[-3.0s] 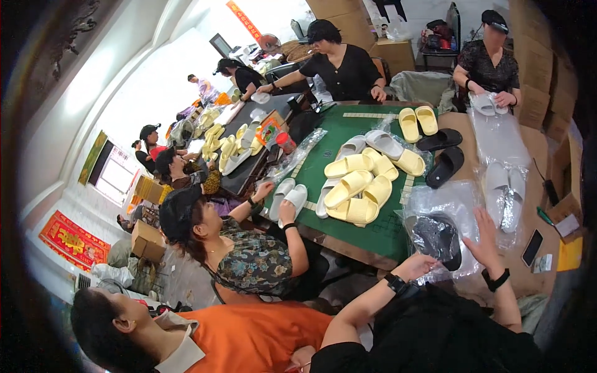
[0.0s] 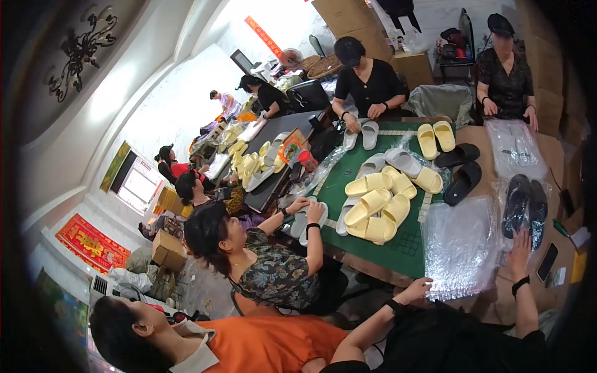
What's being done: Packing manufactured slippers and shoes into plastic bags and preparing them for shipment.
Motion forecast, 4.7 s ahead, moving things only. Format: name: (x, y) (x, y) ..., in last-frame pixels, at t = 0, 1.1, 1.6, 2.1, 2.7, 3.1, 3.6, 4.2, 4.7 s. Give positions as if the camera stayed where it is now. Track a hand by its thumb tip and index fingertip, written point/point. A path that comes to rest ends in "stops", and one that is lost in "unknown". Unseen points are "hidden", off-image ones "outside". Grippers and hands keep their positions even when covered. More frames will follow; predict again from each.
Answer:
black slippers in a clear plastic bag: (524, 210) (518, 223) (518, 223) hidden hidden hidden hidden hidden hidden
left hand: (430, 285)/(433, 281) outside/(405, 372) outside outside outside outside (237, 361)/(239, 360) (196, 301)/(197, 301) (194, 296)/(194, 296)
right hand: (513, 251)/(517, 230) (420, 349)/(415, 345) outside outside/(393, 364) outside (244, 357)/(246, 355) (187, 322)/(187, 322) (172, 261)/(174, 259) (163, 252)/(163, 252)

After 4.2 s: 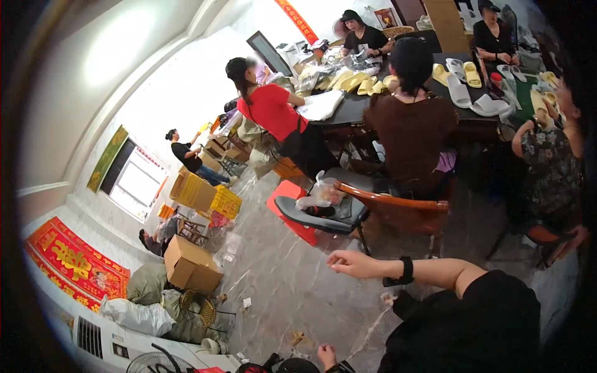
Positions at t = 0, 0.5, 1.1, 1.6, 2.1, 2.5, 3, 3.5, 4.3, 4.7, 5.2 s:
left hand: (328, 346)/(329, 345) (294, 337)/(293, 337) (236, 241)/(238, 241) (232, 237)/(234, 238) (249, 172)/(251, 173) (271, 143)/(275, 142) (287, 142)/(290, 141) (290, 136)/(294, 135) (301, 128)/(307, 129) (311, 114)/(316, 121) (319, 109)/(319, 117)
right hand: (333, 267)/(329, 263) (242, 262)/(239, 261) (239, 181)/(242, 177) (262, 142)/(268, 139) (276, 137)/(281, 135) (274, 164)/(276, 166) (276, 173)/(280, 174) (277, 177)/(279, 181) (280, 189)/(285, 192) (278, 189)/(281, 192) (278, 202)/(279, 205)

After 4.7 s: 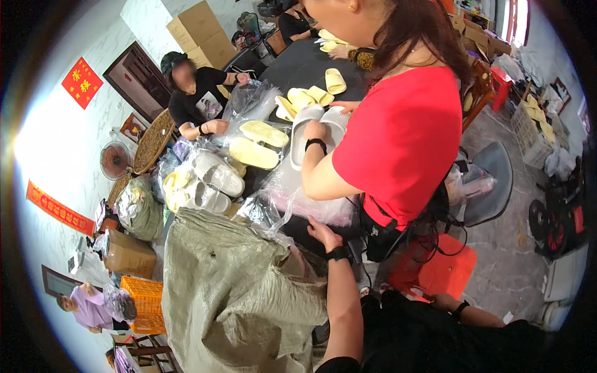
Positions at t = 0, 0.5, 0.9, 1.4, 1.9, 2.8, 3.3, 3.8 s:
stack of clear plastic bags: (306, 186) (306, 186) (306, 186) (326, 159) (352, 159) (365, 182) (437, 293) (547, 321)
left hand: (309, 215)/(309, 225) (293, 204)/(294, 222) (299, 205)/(292, 223) (319, 190)/(307, 196) (334, 195)/(320, 196) (307, 216)/(307, 218) (359, 316)/(354, 312) (464, 360)/(468, 350)
right hand: (430, 305)/(430, 301) (441, 305)/(442, 304) (443, 309)/(445, 310) (433, 326)/(434, 327) (436, 328)/(436, 329) (375, 200)/(354, 203) (373, 299)/(362, 296) (467, 321)/(459, 319)

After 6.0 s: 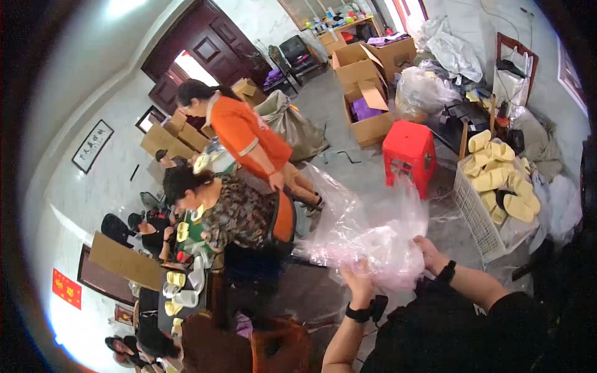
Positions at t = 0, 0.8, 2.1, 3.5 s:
stack of clear plastic bags: (366, 233) (337, 118) (240, 108) (208, 159)
left hand: (364, 261)/(354, 258) (327, 127)/(327, 128) (245, 112)/(243, 113) (221, 149)/(219, 152)
right hand: (410, 243)/(402, 243) (361, 129)/(354, 133) (246, 98)/(244, 102) (211, 154)/(208, 160)

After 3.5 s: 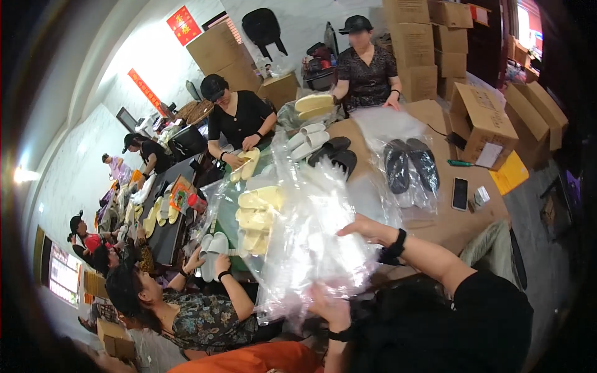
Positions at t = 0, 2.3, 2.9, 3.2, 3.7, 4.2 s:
stack of clear plastic bags: (312, 238) (366, 225) (373, 224) (364, 224) (359, 232) (349, 232)
left hand: (327, 285)/(322, 278) (334, 263)/(335, 260) (314, 277)/(314, 274) (343, 253)/(324, 249) (352, 249)/(336, 258) (333, 255)/(332, 258)
right hand: (342, 232)/(332, 219) (410, 213)/(408, 214) (404, 209)/(405, 211) (406, 202)/(402, 207) (401, 225)/(405, 228) (387, 241)/(395, 232)

